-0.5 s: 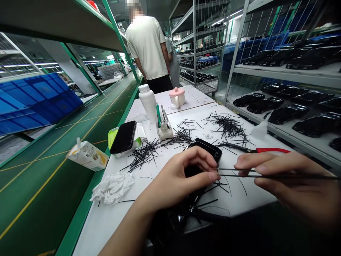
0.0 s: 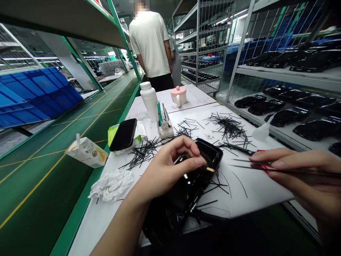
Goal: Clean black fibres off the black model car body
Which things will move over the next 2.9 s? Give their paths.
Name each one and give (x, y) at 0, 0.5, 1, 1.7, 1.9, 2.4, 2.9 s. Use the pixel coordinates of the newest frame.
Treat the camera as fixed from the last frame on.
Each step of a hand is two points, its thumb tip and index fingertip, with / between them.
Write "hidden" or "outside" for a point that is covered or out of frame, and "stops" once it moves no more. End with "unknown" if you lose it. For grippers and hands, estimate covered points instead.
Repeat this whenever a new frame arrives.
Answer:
black tweezers: (282, 169) (235, 173) stops
thin metal pick: hidden hidden (159, 117) (234, 148) (231, 176) (219, 182) (215, 131)
left hand: (208, 161)/(198, 159) (162, 153)/(168, 155) (162, 157)/(165, 158) (172, 154)/(173, 157) (174, 154)/(174, 157) (174, 154)/(174, 157) (183, 161)/(179, 153)
right hand: (266, 168)/(268, 169) (218, 143)/(206, 147) (156, 116)/(162, 118) (246, 127)/(254, 136) (245, 163)/(250, 171) (227, 178)/(232, 187) (217, 125)/(225, 129)

